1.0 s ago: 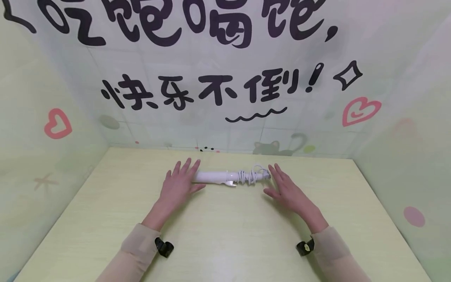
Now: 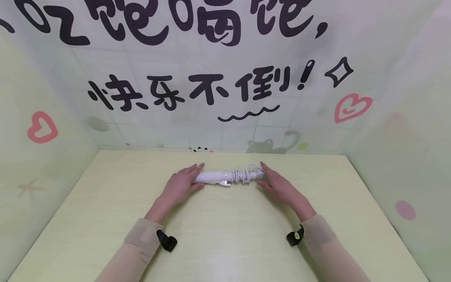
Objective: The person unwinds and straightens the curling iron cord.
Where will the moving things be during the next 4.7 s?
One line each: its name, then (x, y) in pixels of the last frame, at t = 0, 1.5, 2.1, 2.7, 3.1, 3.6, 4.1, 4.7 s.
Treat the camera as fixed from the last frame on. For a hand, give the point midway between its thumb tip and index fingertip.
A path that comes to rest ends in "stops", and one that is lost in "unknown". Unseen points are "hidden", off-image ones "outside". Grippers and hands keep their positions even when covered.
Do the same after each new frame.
left hand: (198, 174) (196, 179) (195, 179) (190, 176) stops

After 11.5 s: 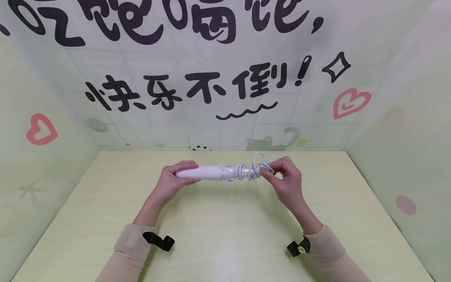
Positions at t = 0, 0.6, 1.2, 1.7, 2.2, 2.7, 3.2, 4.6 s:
right hand: (258, 170) (258, 170) (259, 165) (262, 168) (260, 168) (262, 166) (262, 162) (264, 160)

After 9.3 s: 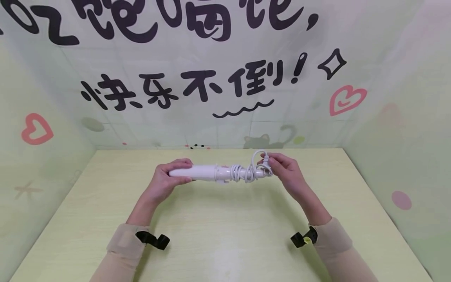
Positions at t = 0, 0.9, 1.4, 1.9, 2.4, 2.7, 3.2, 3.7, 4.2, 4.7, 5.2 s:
white curling iron with cord: (219, 173) (217, 176) (217, 180) (218, 183) (217, 179) (212, 174) (205, 173) (205, 171) (206, 172) (209, 175) (211, 178)
left hand: (185, 174) (185, 176) (184, 180) (184, 183) (185, 180) (181, 177) (174, 175) (173, 174) (174, 174) (176, 176) (178, 178)
right hand: (257, 159) (257, 160) (256, 163) (253, 171) (259, 162) (266, 158) (273, 160) (275, 165) (272, 172) (254, 164) (242, 164)

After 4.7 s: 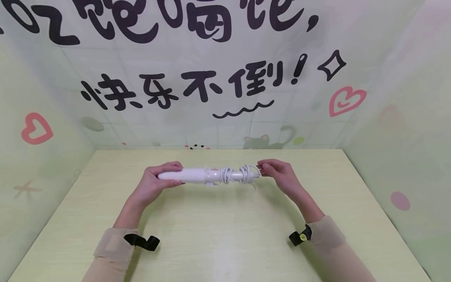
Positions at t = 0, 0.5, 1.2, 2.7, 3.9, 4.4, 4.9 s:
white curling iron with cord: (209, 175) (211, 179) (209, 180) (204, 176) stops
left hand: (176, 176) (178, 178) (176, 179) (171, 177) (165, 176) stops
right hand: (254, 165) (242, 165) (247, 171) (264, 174) (273, 170) (272, 172) (254, 164)

